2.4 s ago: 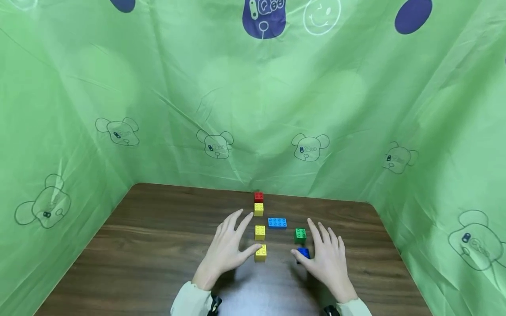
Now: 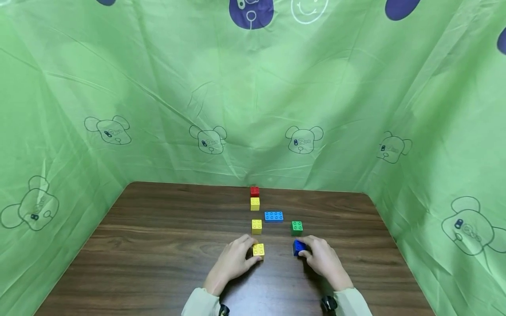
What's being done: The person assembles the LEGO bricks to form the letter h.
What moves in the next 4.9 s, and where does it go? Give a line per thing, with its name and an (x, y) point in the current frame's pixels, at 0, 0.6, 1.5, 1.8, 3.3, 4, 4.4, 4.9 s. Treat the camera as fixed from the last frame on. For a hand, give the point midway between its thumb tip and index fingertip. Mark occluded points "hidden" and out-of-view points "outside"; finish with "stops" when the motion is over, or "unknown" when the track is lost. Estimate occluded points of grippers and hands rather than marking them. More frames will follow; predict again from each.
yellow square brick: (259, 251) (257, 260) (258, 260) (258, 260) (257, 261) (258, 266) (258, 267) hidden
dark blue square brick: (300, 248) (300, 248) (299, 247) (298, 244) (260, 246) (258, 254) stops
left hand: (258, 254) (256, 263) (258, 266) (258, 266) (256, 268) stops
right hand: (297, 247) (297, 247) (297, 247) (296, 244) (256, 247) (255, 257) stops

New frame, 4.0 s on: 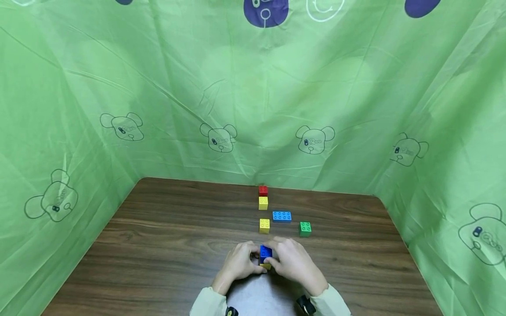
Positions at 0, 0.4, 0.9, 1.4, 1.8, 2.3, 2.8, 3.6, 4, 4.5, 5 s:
yellow square brick: (266, 265) (265, 267) hidden hidden hidden hidden hidden hidden (242, 239) (213, 222) (208, 229)
dark blue square brick: (266, 254) (266, 255) (266, 255) (266, 255) (266, 256) (266, 256) (266, 255) (265, 251) (242, 229) (212, 212) (207, 218)
left hand: (262, 268) (261, 269) (261, 269) (260, 270) (261, 271) (263, 270) (263, 269) (262, 260) (240, 237) (208, 218) (203, 223)
right hand: (263, 256) (264, 259) (263, 258) (262, 259) (262, 260) (263, 259) (262, 259) (260, 252) (282, 225) (307, 216) (304, 226)

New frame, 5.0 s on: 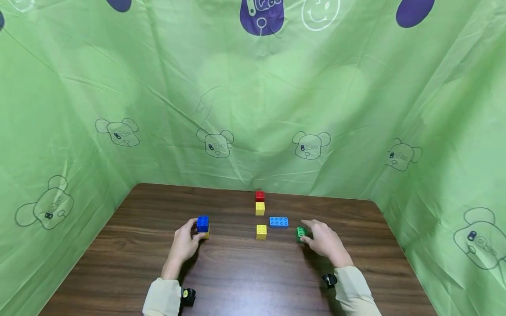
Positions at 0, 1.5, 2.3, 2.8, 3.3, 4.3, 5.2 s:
yellow square brick: (262, 232) (262, 232) (262, 232) (262, 230) (263, 232) (266, 244) (278, 271)
left hand: (199, 229) (202, 208) (265, 212) (263, 233) (264, 235) (268, 247) (280, 275)

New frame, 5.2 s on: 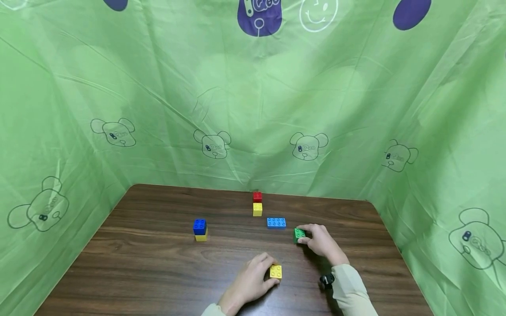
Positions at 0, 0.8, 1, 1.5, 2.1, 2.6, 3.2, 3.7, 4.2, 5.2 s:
green square brick: (300, 235) (302, 236) (302, 234) (292, 237) (282, 258) (278, 267) stops
right hand: (298, 236) (299, 235) (299, 234) (289, 238) (278, 260) (274, 270) stops

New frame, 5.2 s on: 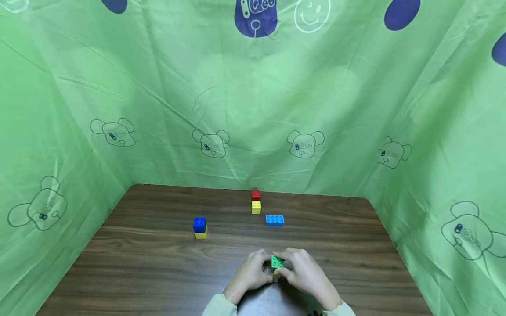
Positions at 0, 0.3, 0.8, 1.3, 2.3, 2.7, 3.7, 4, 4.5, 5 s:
yellow square brick: (201, 235) (201, 235) (201, 235) (202, 236) (203, 237) (209, 240) (259, 260) (265, 266) stops
dark blue square brick: (200, 225) (200, 225) (200, 225) (200, 225) (201, 225) (206, 228) (260, 247) (266, 253) stops
yellow square brick: (275, 275) (275, 274) (272, 252) (290, 246) (299, 261) (299, 261) (289, 262) stops
green square brick: (277, 262) (277, 262) (282, 248) (299, 241) (303, 250) (303, 250) (294, 251) stops
left hand: (275, 277) (275, 276) (265, 255) (214, 219) (200, 227) (205, 230) (262, 252) (267, 257) stops
right hand: (273, 266) (273, 266) (280, 249) (298, 243) (300, 252) (300, 252) (291, 253) (287, 255) stops

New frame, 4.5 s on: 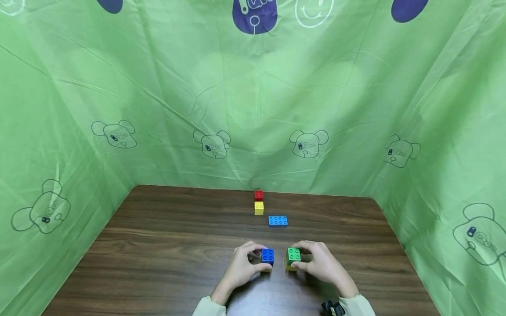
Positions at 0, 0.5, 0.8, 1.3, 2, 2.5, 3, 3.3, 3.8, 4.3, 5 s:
dark blue square brick: (268, 256) (268, 257) (267, 257) (268, 257) (267, 257) (268, 257) (267, 256) (268, 256) (273, 256) (277, 260) (278, 261)
light blue rectangular brick: (278, 221) (278, 221) (278, 221) (278, 221) (278, 222) (279, 222) (282, 225) (285, 221) (286, 227) (286, 246) (285, 251)
right hand: (289, 259) (289, 258) (291, 240) (279, 209) (280, 225) (279, 225) (283, 228) (286, 226) (287, 232) (287, 250) (286, 256)

